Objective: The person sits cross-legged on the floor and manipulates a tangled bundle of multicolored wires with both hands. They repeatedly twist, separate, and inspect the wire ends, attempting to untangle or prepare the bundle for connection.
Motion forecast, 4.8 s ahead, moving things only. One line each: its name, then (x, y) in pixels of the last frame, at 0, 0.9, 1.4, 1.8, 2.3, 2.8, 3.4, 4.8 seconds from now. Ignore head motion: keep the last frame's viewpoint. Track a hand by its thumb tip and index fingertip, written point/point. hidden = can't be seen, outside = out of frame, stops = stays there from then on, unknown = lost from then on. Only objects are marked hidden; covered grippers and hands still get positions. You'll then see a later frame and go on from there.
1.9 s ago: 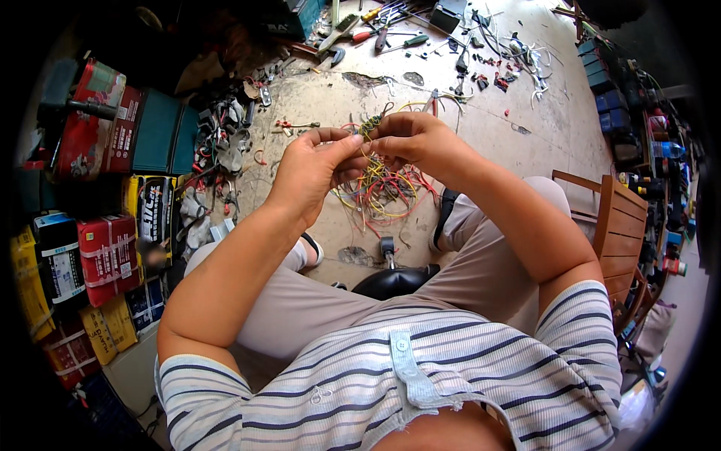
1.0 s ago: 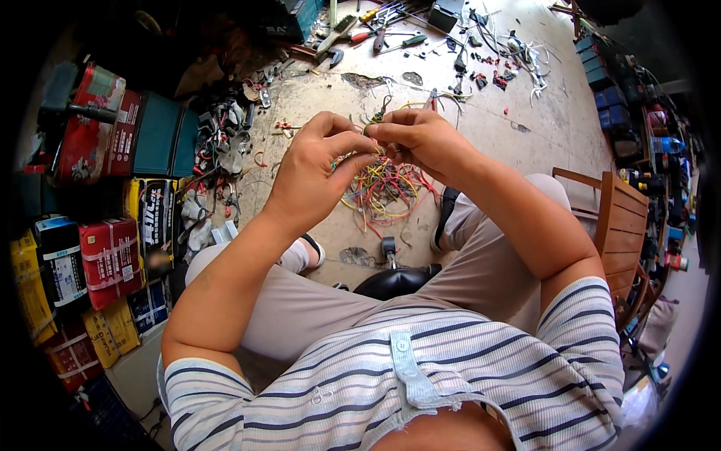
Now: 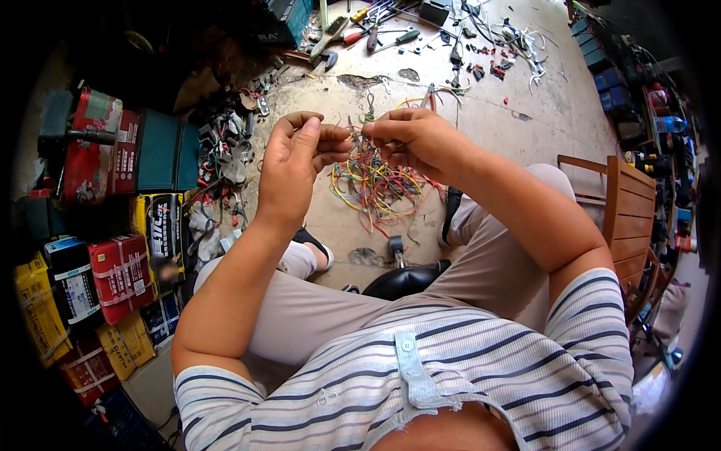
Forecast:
small twisted bundle of multicolored wires: (363, 130) (352, 134) (347, 143) (358, 131) (356, 126) stops
left hand: (313, 121)/(324, 113) (325, 129)/(334, 124) (337, 134)/(340, 121) (351, 145)/(350, 138) (343, 142)/(345, 130) (343, 139)/(344, 137) (340, 141)/(336, 142) (335, 146)/(329, 146)
right hand: (370, 127)/(369, 134) (359, 134)/(362, 143) (349, 153)/(357, 162) (363, 126)/(366, 135) (364, 125)/(366, 132) (366, 122)/(368, 129) (364, 123)/(367, 129) (359, 127)/(361, 134)

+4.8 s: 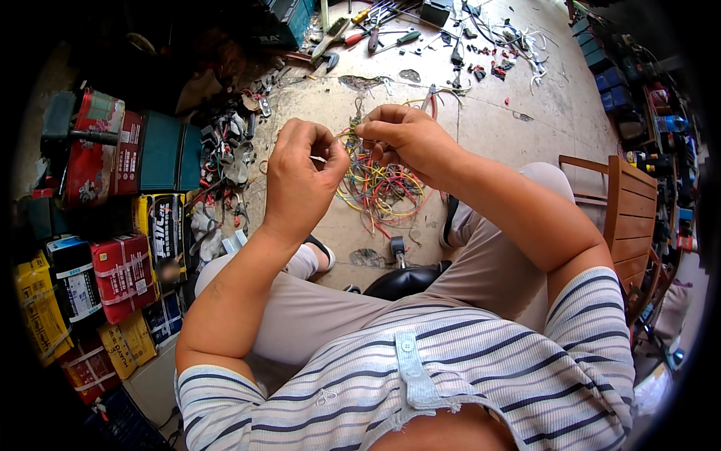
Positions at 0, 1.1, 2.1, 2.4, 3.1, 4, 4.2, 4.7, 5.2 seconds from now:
left hand: (336, 146)/(330, 146) (349, 156)/(344, 154) (344, 136)/(345, 128) (336, 130)/(343, 125) (338, 136)/(345, 140) (351, 148)/(358, 144) (353, 151)/(362, 149) (339, 141)/(343, 137) (338, 141)/(341, 138)
right hand: (360, 127)/(362, 134) (360, 131)/(363, 134) (363, 126)/(363, 131) (364, 123)/(364, 130) (360, 132)/(358, 131) (368, 143)/(373, 141) (371, 148)/(380, 145) (380, 158)/(381, 147) (389, 167)/(382, 156)

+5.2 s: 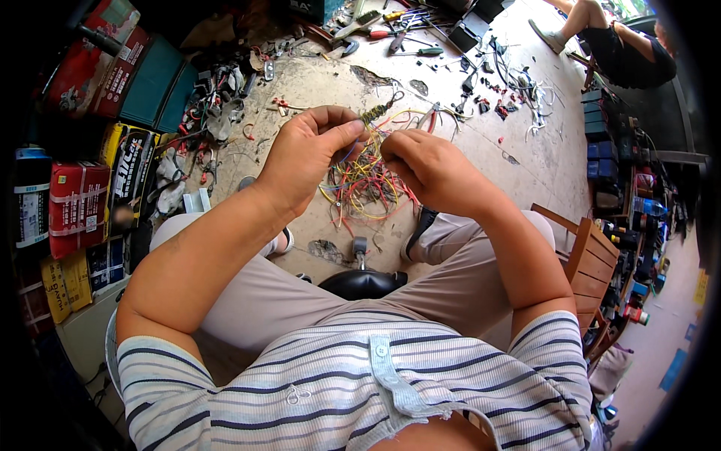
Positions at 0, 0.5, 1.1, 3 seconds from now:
small twisted bundle of multicolored wires: (371, 116) (375, 122) (381, 128) (376, 114)
left hand: (356, 125)/(359, 123) (365, 134)/(367, 121) (365, 133)/(371, 136) (359, 127)/(362, 119)
right hand: (395, 167)/(393, 155) (403, 124)/(396, 118) (396, 121)/(393, 125) (386, 146)/(383, 132)

